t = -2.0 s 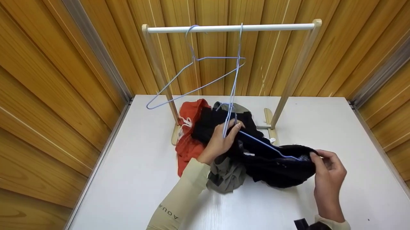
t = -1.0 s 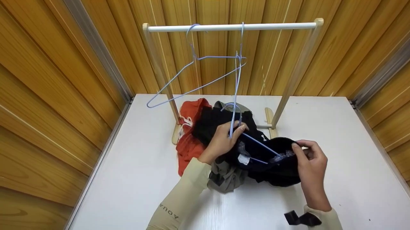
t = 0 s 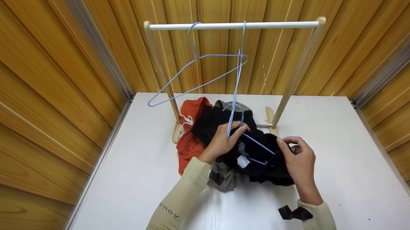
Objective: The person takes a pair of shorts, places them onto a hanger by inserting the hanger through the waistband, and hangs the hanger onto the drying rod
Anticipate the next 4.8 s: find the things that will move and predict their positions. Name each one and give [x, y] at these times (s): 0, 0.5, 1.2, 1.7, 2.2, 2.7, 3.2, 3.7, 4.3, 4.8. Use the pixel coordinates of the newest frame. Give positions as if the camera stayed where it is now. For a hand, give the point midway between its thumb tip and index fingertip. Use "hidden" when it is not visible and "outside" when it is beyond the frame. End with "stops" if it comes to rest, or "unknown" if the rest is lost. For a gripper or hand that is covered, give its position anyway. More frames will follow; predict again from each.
black shorts: [252, 149] [252, 149] [252, 149] [252, 149] [252, 149] [252, 149] [254, 149] [259, 149] [263, 150] [266, 153]
blue wire hanger: [245, 134] [245, 134] [245, 133] [244, 133] [244, 132] [245, 132] [249, 130] [256, 127] [260, 126] [261, 126]
left hand: [251, 131] [251, 131] [250, 130] [249, 129] [250, 129] [249, 131] [248, 129] [243, 127] [239, 125] [232, 122]
right hand: [284, 142] [280, 139] [273, 144] [275, 151] [278, 155] [280, 154] [288, 153] [297, 152] [300, 151] [303, 151]

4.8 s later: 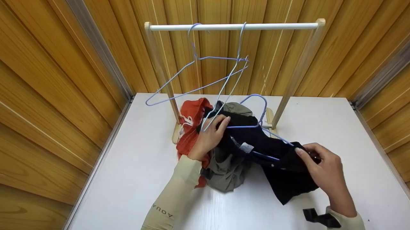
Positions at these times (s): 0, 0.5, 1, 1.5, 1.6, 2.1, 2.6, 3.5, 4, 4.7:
black shorts: [265, 153] [268, 156] [269, 157] [270, 157] [270, 157] [273, 158] [280, 160] [282, 144] [285, 128] [282, 113]
blue wire hanger: [261, 127] [264, 128] [266, 129] [266, 131] [267, 131] [270, 129] [280, 126] [306, 103] [311, 84] [306, 64]
left hand: [232, 123] [229, 123] [228, 125] [227, 125] [228, 126] [228, 123] [229, 118] [230, 119] [231, 124] [235, 146]
right hand: [302, 152] [307, 151] [311, 152] [305, 159] [306, 159] [310, 159] [313, 158] [323, 149] [324, 135] [321, 114]

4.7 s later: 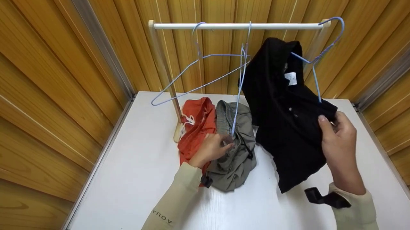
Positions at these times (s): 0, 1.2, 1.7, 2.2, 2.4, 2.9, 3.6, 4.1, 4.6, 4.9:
black shorts: [286, 114] [276, 113] [275, 115] [267, 107] stops
blue wire hanger: [311, 65] [291, 60] [289, 63] stops
left hand: [237, 146] [232, 164] [230, 164] [230, 160] [230, 159] [231, 155] [236, 152] [237, 147] [242, 147] [246, 149]
right hand: [324, 115] [307, 101] [305, 103] [313, 102] [318, 103] [300, 116] [272, 138] [252, 149] [248, 149] [247, 148]

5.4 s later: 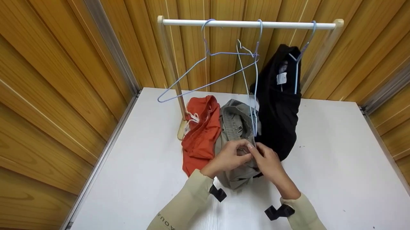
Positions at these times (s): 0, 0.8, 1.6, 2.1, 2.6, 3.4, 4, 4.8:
gray shorts: [238, 143] [239, 144] [242, 145] [243, 147] [244, 148] [252, 154] [251, 161] [252, 165]
left hand: [256, 156] [254, 150] [242, 149] [241, 147] [239, 148] [235, 148] [238, 142] [249, 147]
right hand: [252, 148] [256, 149] [264, 145] [260, 149] [264, 150] [282, 156] [278, 162] [276, 173]

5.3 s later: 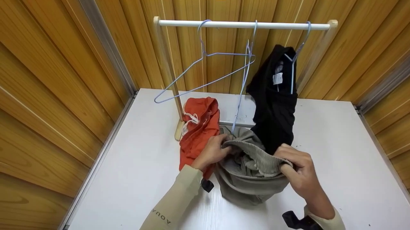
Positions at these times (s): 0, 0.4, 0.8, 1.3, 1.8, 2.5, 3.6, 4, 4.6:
gray shorts: [251, 166] [255, 165] [256, 164] [252, 165] [244, 164] [232, 166] [228, 168] stops
left hand: [234, 147] [226, 144] [217, 141] [209, 142] stops
right hand: [281, 165] [295, 158] [305, 148] [298, 152] [284, 156] [261, 159] [246, 128] [238, 121] [231, 114]

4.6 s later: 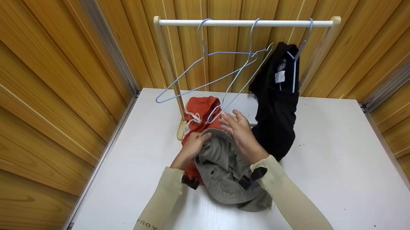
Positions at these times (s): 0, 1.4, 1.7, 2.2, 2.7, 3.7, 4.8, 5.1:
blue wire hanger: [240, 79] [244, 81] [245, 80] [247, 80] [253, 79] [260, 76] [265, 80] [267, 80]
right hand: [233, 113] [230, 108] [232, 108] [239, 109] [243, 109] [251, 108] [255, 117] [257, 120]

